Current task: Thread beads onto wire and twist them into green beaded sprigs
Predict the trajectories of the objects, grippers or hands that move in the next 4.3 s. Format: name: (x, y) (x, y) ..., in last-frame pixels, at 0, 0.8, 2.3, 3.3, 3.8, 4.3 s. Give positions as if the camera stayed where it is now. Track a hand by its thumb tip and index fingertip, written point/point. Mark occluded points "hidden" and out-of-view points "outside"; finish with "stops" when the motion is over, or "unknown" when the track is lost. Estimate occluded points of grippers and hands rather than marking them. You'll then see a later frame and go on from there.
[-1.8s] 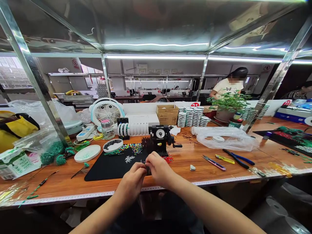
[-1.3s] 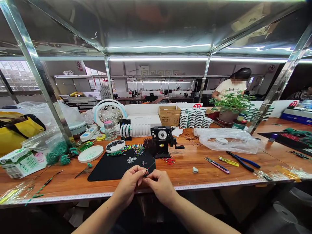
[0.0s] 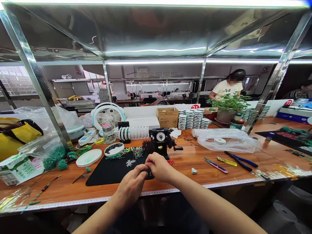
thin dark wire with small beads: (148, 168) (145, 168) (148, 172) (150, 169) (151, 173) (154, 172)
left hand: (143, 177)/(151, 176) (143, 173)/(147, 176) (150, 171)/(148, 175) (149, 165)/(149, 165) (152, 168)/(150, 171) (152, 173)/(154, 175)
right hand: (149, 163)/(147, 167) (148, 167)/(144, 170) (151, 172)/(148, 176) (152, 171)/(149, 175) (153, 174)/(152, 179) (156, 170)/(155, 176)

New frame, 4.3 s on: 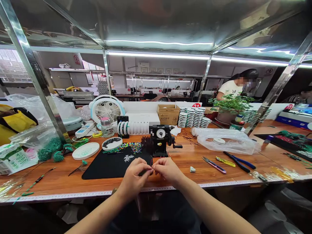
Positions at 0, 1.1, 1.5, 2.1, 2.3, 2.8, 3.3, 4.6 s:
left hand: (151, 170)/(153, 172) (148, 170)/(150, 175) (154, 163)/(152, 171) (154, 170)/(151, 171) (151, 172)/(152, 169) (151, 171)/(156, 172) (150, 169)/(149, 171) (148, 171)/(149, 179)
right hand: (154, 167)/(154, 172) (154, 174)/(153, 177) (153, 172)/(150, 176) (153, 171)/(151, 174) (154, 170)/(152, 174) (153, 171)/(151, 175) (152, 172)/(149, 172) (149, 165)/(149, 167)

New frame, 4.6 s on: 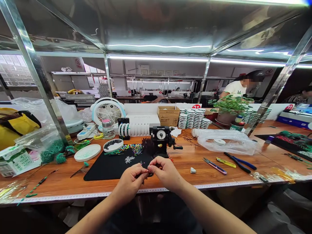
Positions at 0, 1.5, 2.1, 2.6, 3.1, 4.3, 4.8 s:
thin dark wire with small beads: (148, 171) (153, 170) (156, 169) (160, 186) (149, 224) (152, 190) (163, 196)
left hand: (149, 172)/(150, 180) (152, 169)/(153, 172) (156, 167)/(156, 173) (161, 186)/(157, 194) unknown
right hand: (150, 166)/(149, 168) (156, 164)/(158, 170) (165, 158)/(166, 164) (160, 176)/(159, 182) (151, 209)/(152, 214) (155, 198)/(159, 202) (188, 176)/(185, 174)

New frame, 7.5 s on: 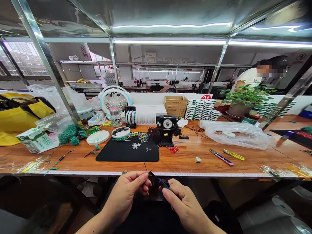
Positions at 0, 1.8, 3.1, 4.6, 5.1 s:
thin dark wire with small beads: (148, 174) hidden (201, 146) (202, 135) (202, 135)
blue-handled pliers: (161, 183) (248, 153) stops
pink and blue utility knife: (222, 157) (222, 157) (201, 152) hidden hidden
yellow utility knife: (234, 155) (234, 155) (234, 155) (204, 138) (204, 137)
right hand: (165, 189)/(171, 203) (227, 149)/(231, 150) (204, 148)/(202, 155) (205, 134)/(200, 140) (204, 136)/(200, 140)

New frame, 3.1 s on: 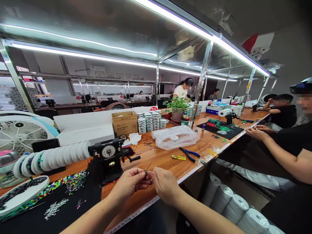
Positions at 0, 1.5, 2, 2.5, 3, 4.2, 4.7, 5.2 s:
thin dark wire with small beads: (147, 172) (149, 156) (149, 155) (149, 155) (150, 155) (149, 155) (136, 171) (112, 189)
pink and blue utility knife: (152, 175) hidden hidden (163, 166) stops
yellow utility knife: (179, 157) (152, 158) (151, 157) (151, 157) (151, 157) (151, 157) (171, 158) (176, 163)
left hand: (149, 172)/(147, 176) (148, 156)/(149, 159) (148, 156)/(149, 159) (148, 156)/(150, 160) (148, 156)/(149, 160) (148, 156)/(149, 160) (137, 170)/(135, 173) (108, 192)/(110, 199)
right hand: (151, 171)/(152, 180) (153, 151)/(150, 161) (153, 154)/(150, 161) (153, 154)/(149, 162) (153, 154)/(150, 162) (154, 152)/(149, 162) (170, 159)/(169, 158) (124, 193)/(126, 199)

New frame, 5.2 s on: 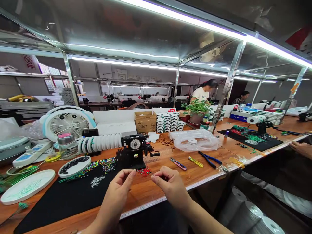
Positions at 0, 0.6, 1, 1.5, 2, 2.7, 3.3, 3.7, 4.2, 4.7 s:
thin dark wire with small beads: (142, 172) (130, 206) (128, 215) (124, 214) (123, 212) (122, 218) (115, 228) (115, 228) (111, 226) (87, 230)
left hand: (140, 173)/(140, 180) (134, 201)/(132, 211) (129, 217)/(124, 233) (126, 216)/outside (125, 215)/(121, 226) (126, 220)/(118, 233) (116, 229)/outside (115, 226)/outside (110, 225)/outside (88, 220)/outside
right hand: (152, 177)/(153, 182) (140, 206)/(138, 200) (136, 208)/(130, 217) (134, 211)/(127, 216) (132, 210)/(126, 217) (132, 206)/(127, 212) (118, 226)/(113, 233) (117, 224)/outside (113, 221)/(116, 226) (121, 183)/(118, 181)

